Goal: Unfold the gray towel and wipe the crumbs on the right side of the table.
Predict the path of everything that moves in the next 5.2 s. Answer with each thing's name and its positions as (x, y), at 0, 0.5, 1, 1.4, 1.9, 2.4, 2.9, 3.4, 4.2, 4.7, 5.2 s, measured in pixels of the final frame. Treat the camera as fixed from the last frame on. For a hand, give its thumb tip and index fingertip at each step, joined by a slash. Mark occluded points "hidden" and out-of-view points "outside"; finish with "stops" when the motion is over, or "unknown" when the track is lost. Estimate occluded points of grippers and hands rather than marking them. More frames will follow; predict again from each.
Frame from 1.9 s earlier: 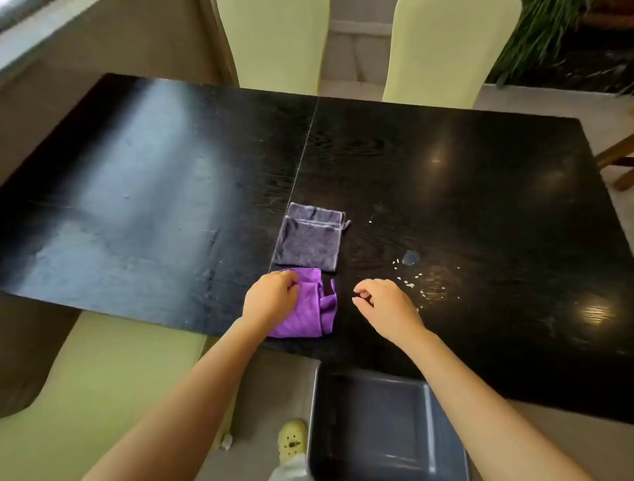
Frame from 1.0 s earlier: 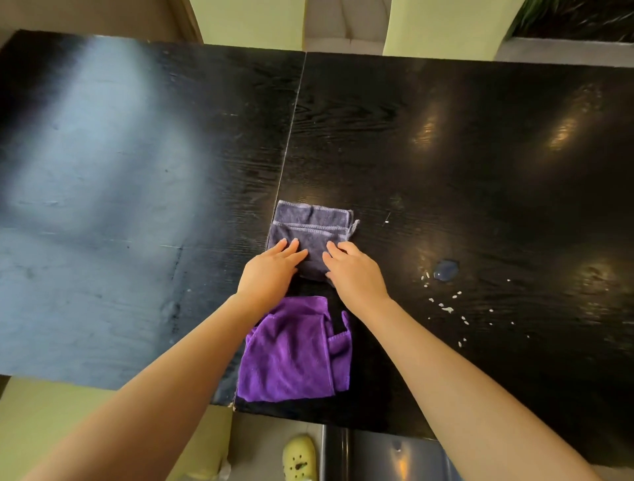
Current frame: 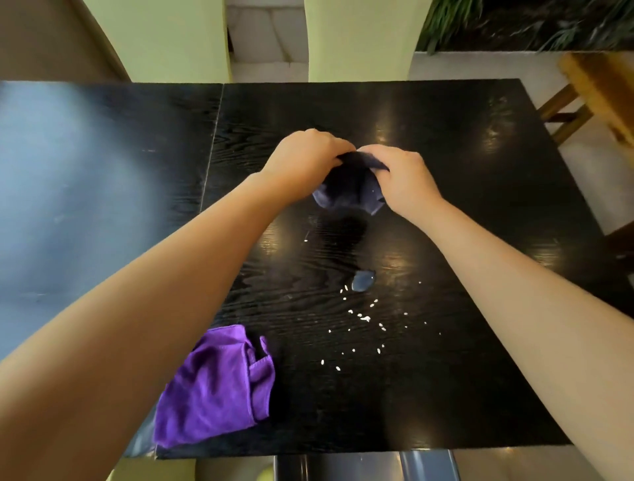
gray towel: (349, 184) (357, 238) (353, 241) (354, 301) (365, 440) (417, 433) (347, 278) (345, 430) (372, 475) (380, 465) (386, 458)
left hand: (338, 153)/(350, 147) (351, 272)/(356, 261) (285, 310)/(271, 281) (285, 308)/(272, 280) (285, 312)/(272, 284) (288, 320)/(274, 292) stops
right hand: (375, 160)/(356, 151) (377, 269)/(364, 250) (353, 261)/(345, 241) (359, 330)/(353, 304) outside/(363, 463) (441, 425)/(423, 430) (355, 262)/(356, 281) (346, 461)/(338, 436) (373, 453)/(376, 442) (379, 452)/(387, 445) (383, 453)/(388, 447)

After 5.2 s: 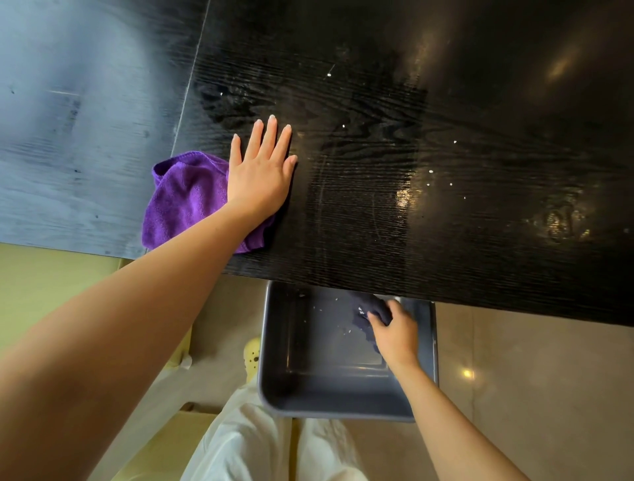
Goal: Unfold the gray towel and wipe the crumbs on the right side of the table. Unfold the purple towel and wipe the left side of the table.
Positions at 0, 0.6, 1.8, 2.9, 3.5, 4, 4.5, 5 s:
gray towel: (372, 318) (409, 329) (400, 245) (401, 56) (320, 87) (345, 214) (353, 336) (320, 285)
right hand: (371, 313)/(376, 310) (420, 325)/(416, 305) (407, 270)/(392, 237) (414, 16)/(407, 2) (307, 97)/(310, 73) (337, 232)/(324, 213) (355, 356)/(334, 333) (324, 297)/(300, 273)

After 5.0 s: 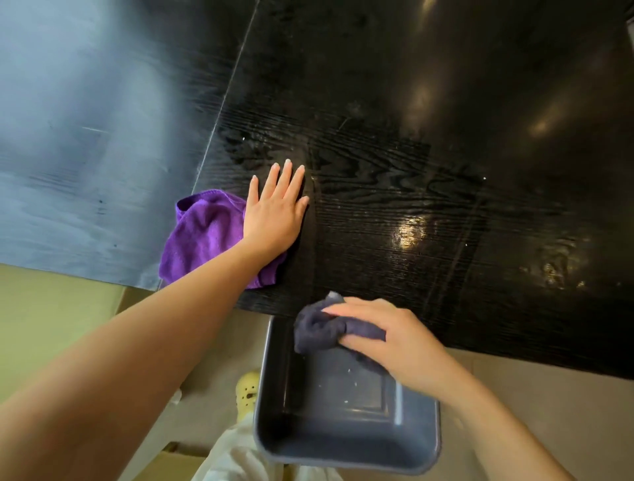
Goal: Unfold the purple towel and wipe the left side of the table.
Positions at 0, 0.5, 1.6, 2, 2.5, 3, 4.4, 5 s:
gray towel: (332, 327) (300, 109) (275, 141) stops
purple towel: (213, 238) (213, 238) (355, 183) (430, 190) (415, 216) (368, 238) (393, 283) (489, 166)
left hand: (304, 197)/(298, 166) (262, 203)/(252, 166) (328, 175)/(340, 140) (403, 206)/(419, 186) (304, 207)/(295, 175) (296, 220)/(289, 186) (296, 216)/(291, 183) (301, 219)/(291, 183)
right hand: (336, 339)/(316, 315) (305, 113)/(304, 100) (386, 186)/(366, 157) (462, 219)/(455, 186) (382, 246)/(391, 193) (339, 278)/(330, 247) (381, 308)/(368, 289) (491, 148)/(491, 149)

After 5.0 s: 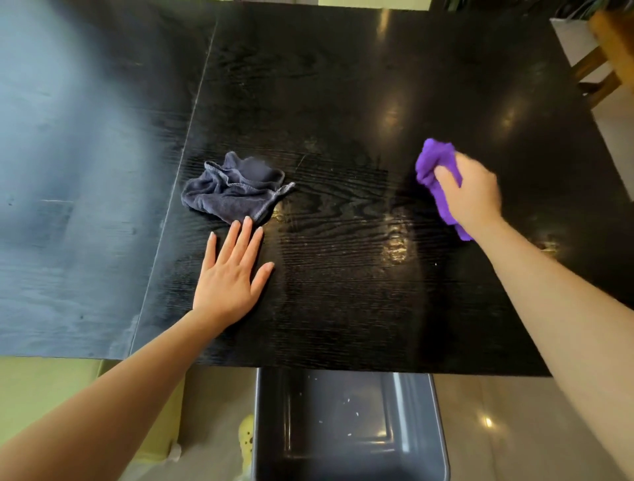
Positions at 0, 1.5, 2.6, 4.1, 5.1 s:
gray towel: (235, 188) (235, 188) (235, 188) (231, 182) (218, 165)
purple towel: (443, 186) (333, 149) (365, 275) (371, 187) (280, 211)
left hand: (268, 262)/(255, 226) (268, 263)/(256, 229) (258, 258)/(255, 227) (254, 229)/(245, 200) (244, 270)/(229, 237)
right hand: (441, 169)/(443, 168) (321, 153)/(325, 134) (373, 257)/(365, 234) (370, 178)/(367, 179) (264, 225)/(260, 224)

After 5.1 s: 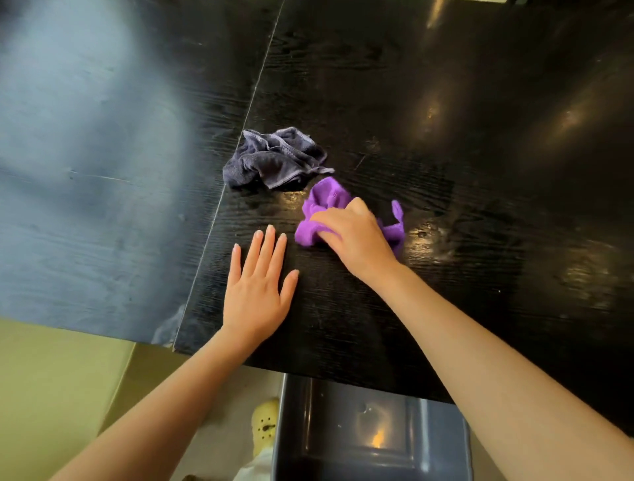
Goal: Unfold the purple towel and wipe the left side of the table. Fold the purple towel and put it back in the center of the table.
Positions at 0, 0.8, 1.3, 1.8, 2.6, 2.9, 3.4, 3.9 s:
purple towel: (339, 215) (492, 208) (451, 365) (419, 213) (352, 443) (384, 469) (341, 354) (213, 195)
left hand: (294, 271)/(280, 235) (295, 270)/(279, 234) (295, 270)/(279, 234) (294, 269)/(280, 234) (293, 268)/(278, 233) (299, 282)/(289, 242) (339, 343)/(336, 304) (175, 200)/(173, 167)
right hand: (320, 228)/(316, 226) (496, 198)/(492, 183) (439, 393)/(432, 365) (417, 202)/(414, 185) (335, 457)/(327, 432) (389, 426)/(381, 421) (335, 370)/(341, 303) (257, 179)/(240, 152)

